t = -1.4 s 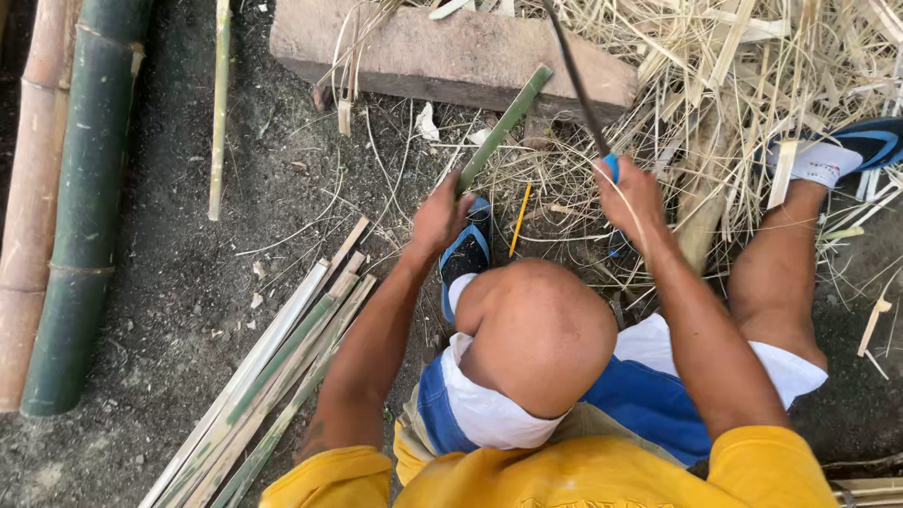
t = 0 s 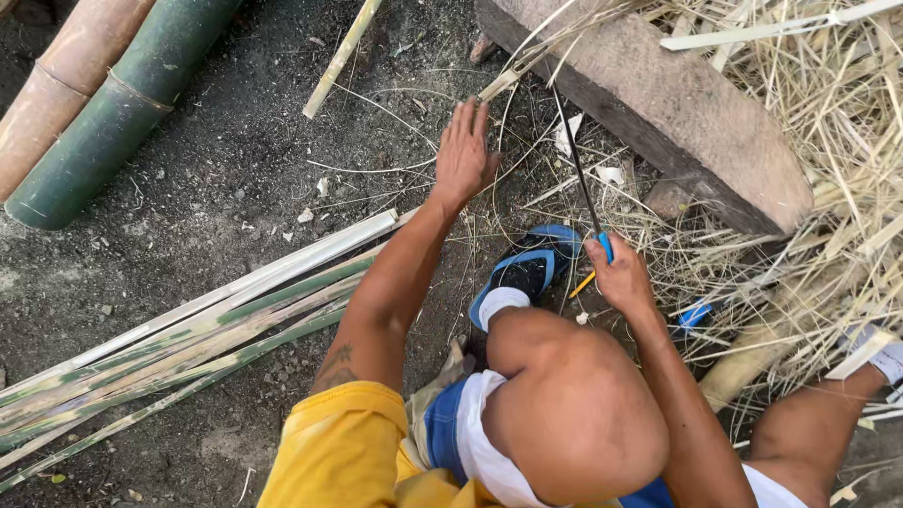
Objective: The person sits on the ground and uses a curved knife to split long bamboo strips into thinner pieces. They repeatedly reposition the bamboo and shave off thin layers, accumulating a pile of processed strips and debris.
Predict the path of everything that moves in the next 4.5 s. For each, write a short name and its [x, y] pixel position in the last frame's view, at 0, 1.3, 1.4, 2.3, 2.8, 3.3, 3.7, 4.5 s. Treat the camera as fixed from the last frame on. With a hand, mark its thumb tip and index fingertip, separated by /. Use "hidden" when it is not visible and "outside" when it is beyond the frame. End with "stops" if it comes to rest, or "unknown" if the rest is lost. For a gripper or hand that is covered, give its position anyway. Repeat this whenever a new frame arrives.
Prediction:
curved knife with blue handle: [581, 181] [674, 256] [672, 250] [460, 48] [481, 79] [521, 101] [641, 64] [778, 234]
long yellow-green bamboo strip: [343, 54] [343, 54] [343, 54] [343, 54] [343, 54] outside outside [838, 237]
left hand: [500, 158]/[482, 104] outside [825, 155]/[848, 122] [378, 108]/[331, 61] [362, 132]/[355, 127] [387, 132]/[363, 107] [437, 99]/[419, 115] [621, 240]/[616, 254]
right hand: [588, 242]/[601, 256] [655, 309]/[652, 323] [647, 307]/[649, 324] [488, 141]/[513, 151] [511, 188]/[539, 192] [528, 172]/[546, 166] [587, 177]/[590, 181] [728, 305]/[737, 303]

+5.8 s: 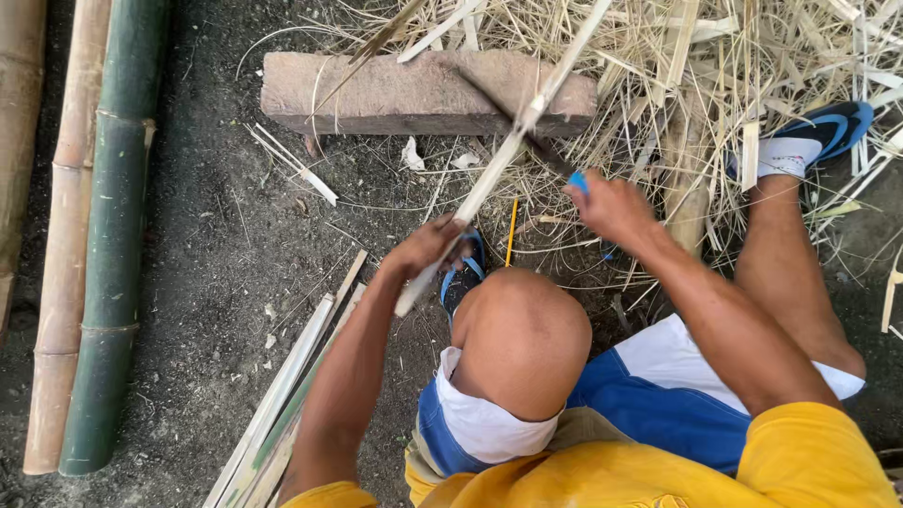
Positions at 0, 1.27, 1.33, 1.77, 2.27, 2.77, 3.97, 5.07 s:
curved knife with blue handle: [519, 130] [618, 69] [602, 67] [507, 153] [537, 122] [576, 78] [599, 77] [576, 77]
long yellow-green bamboo strip: [516, 137] [491, 186] [498, 181] [521, 149] [520, 141] [526, 175] [549, 149] [488, 169]
left hand: [456, 224]/[465, 239] [413, 291]/[424, 304] [408, 295]/[420, 312] [475, 230]/[469, 231] [475, 233]/[475, 253] [437, 289]/[447, 316] [512, 197]/[514, 209] [401, 308]/[399, 321]
right hand: [562, 192]/[586, 193] [618, 123]/[643, 125] [616, 130]/[640, 137] [555, 188]/[567, 174] [550, 188]/[572, 179] [611, 145]/[635, 146] [614, 135]/[627, 145] [613, 133]/[638, 131]

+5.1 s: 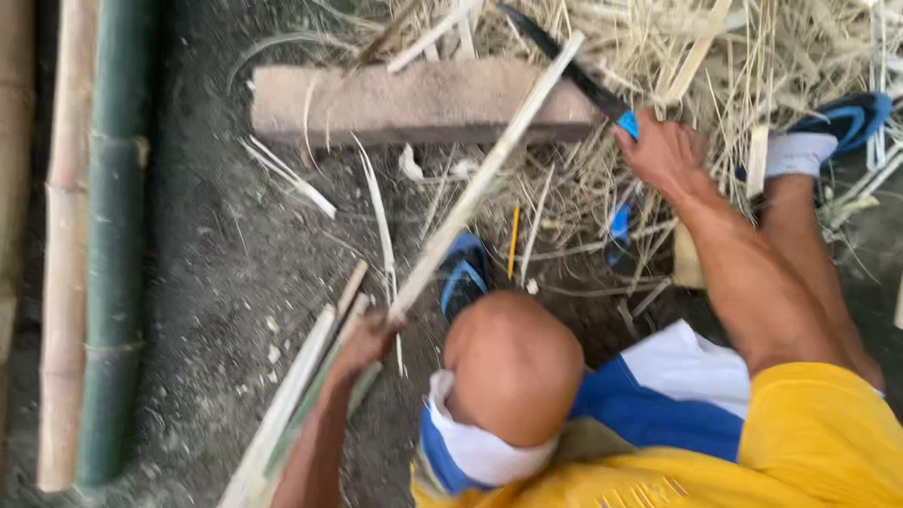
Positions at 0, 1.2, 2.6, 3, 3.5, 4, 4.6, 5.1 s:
curved knife with blue handle: [573, 73] [570, 138] [462, 165] [512, 119] [502, 137] [622, 74] [553, 98] [661, 59]
long yellow-green bamboo strip: [483, 176] [486, 86] [511, 130] [510, 142] [504, 152] [505, 162] [493, 159] [490, 169]
left hand: [403, 315]/[403, 328] [502, 150]/[483, 141] [460, 235]/[453, 235] [452, 259]/[436, 236] [441, 263]/[435, 265] [424, 281]/[423, 283] [432, 266]/[437, 285] [421, 304]/[412, 313]
right hand: [613, 130]/[639, 126] [589, 217]/[579, 243] [518, 226]/[543, 215] [565, 178]/[588, 180] [553, 189]/[580, 181] [623, 129]/[648, 135] [567, 163]/[590, 165] [666, 103]/[684, 113]

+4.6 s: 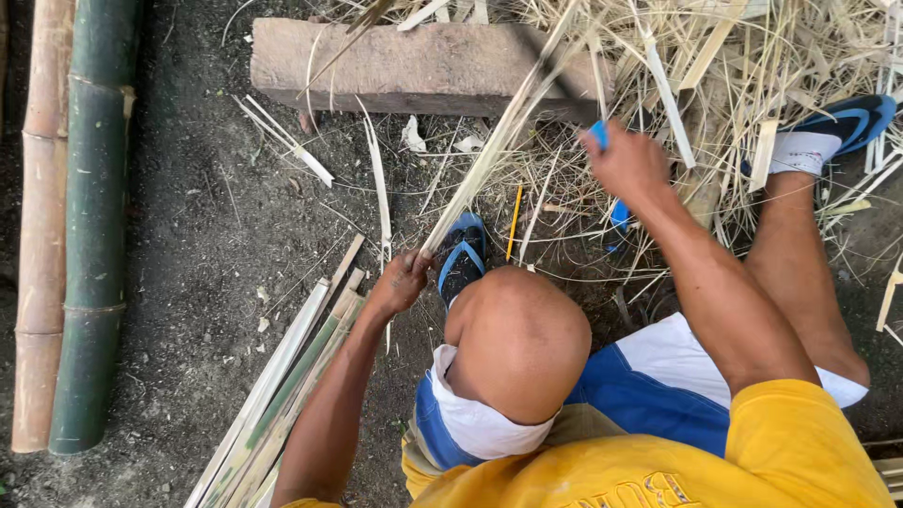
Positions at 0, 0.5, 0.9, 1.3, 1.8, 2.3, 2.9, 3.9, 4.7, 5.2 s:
curved knife with blue handle: [562, 85] [672, 51] [460, 166] [469, 189] [447, 188] [512, 112] [543, 91] [515, 77] [604, 92] [515, 164]
long yellow-green bamboo strip: [497, 144] [492, 155] [515, 114] [524, 119] [512, 117] [495, 164] [480, 159] [394, 223] [445, 84] [510, 117]
left hand: [429, 249]/[433, 270] [415, 287]/[405, 297] [446, 227]/[438, 230] [433, 257]/[426, 253] [461, 222]/[469, 230] [443, 235]/[428, 225] [417, 239]/[409, 238] [412, 198]/[412, 186] [436, 191]/[428, 187] [456, 218]/[447, 226]
right hand: [571, 151]/[594, 156] [673, 97]/[690, 108] [521, 222]/[544, 211] [547, 221]/[572, 210] [518, 226]/[541, 219] [560, 173]/[584, 180] [584, 155]/[606, 157] [574, 160]/[586, 147] [596, 187]/[609, 187] [542, 203]/[567, 197]

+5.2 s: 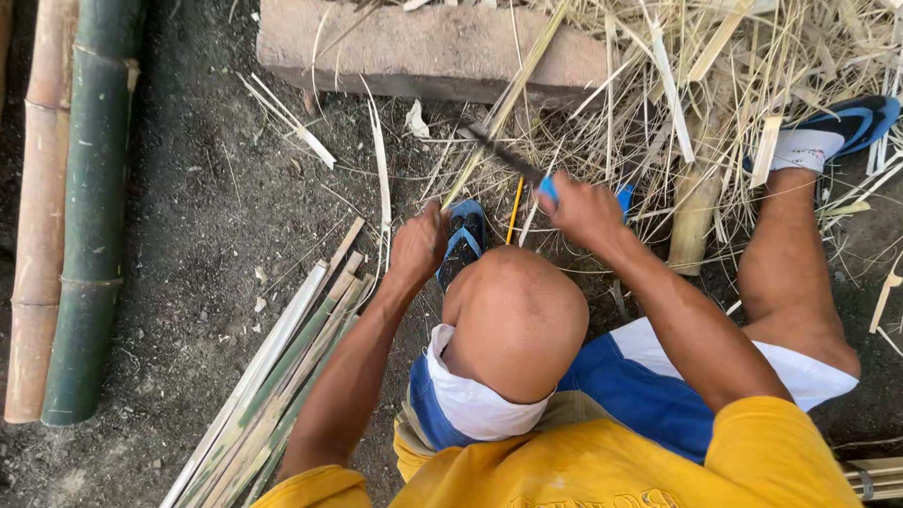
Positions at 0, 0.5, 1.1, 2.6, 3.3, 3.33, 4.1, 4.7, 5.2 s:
curved knife with blue handle: [508, 158] [639, 41] [449, 206] [628, 70] [433, 206] [432, 199] [483, 143] [695, 35] [455, 185]
long yellow-green bamboo strip: [505, 110] [492, 132] [499, 130] [489, 133] [517, 107] [514, 106] [523, 107] [496, 131] [509, 121]
left hand: [446, 209]/[437, 217] [405, 257]/[409, 270] [423, 245]/[417, 256] [384, 280]/[384, 284] [441, 224]/[441, 234] [438, 231]/[437, 241] [476, 181]/[474, 192] [402, 266]/[398, 258] [422, 230]/[422, 246]
right hand: [533, 199]/[558, 193] [644, 108]/[663, 117] [536, 225]/[559, 208] [625, 117]/[652, 124] [518, 227]/[539, 209] [525, 216]/[545, 201] [556, 183]/[579, 169] [668, 94]/[693, 108] [532, 217]/[560, 212]

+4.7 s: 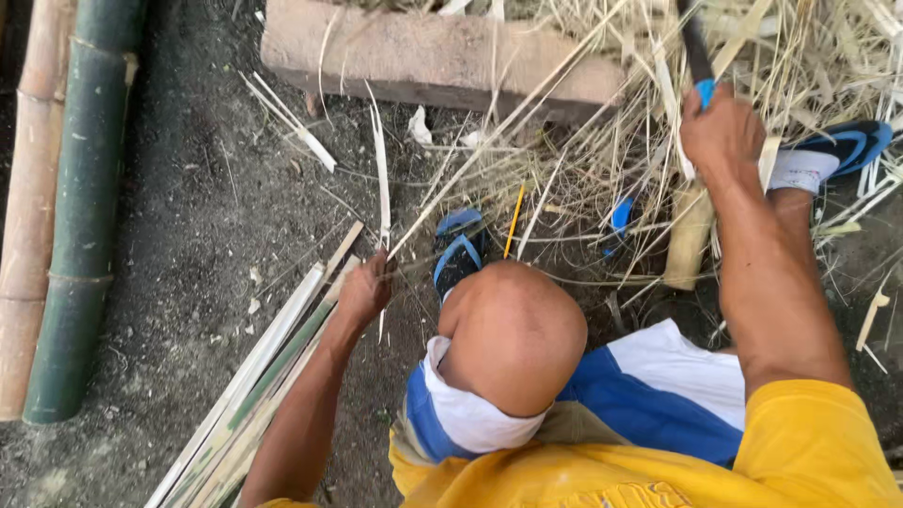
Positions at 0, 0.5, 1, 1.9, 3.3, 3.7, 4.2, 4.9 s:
curved knife with blue handle: [694, 45] [455, 187] [474, 185] [525, 129] [581, 96] [489, 168] [580, 89] [465, 179]
long yellow-green bamboo strip: [497, 134] [510, 124] [519, 143] [504, 148] [507, 155] [540, 111] [558, 96] [533, 112]
left hand: [400, 267]/[395, 259] [421, 232]/[420, 247] [452, 226]/[443, 239] [430, 250]/[418, 254] [452, 236]/[437, 210] [474, 195]/[471, 176] [494, 179]/[491, 155] [465, 215]/[469, 235]
right hand: [667, 102]/[690, 116] [532, 221]/[558, 216] [535, 238]/[561, 229] [571, 180]/[596, 180] [616, 175]/[638, 180] [563, 215]/[590, 205] [603, 165]/[618, 168] [543, 210]/[569, 204]

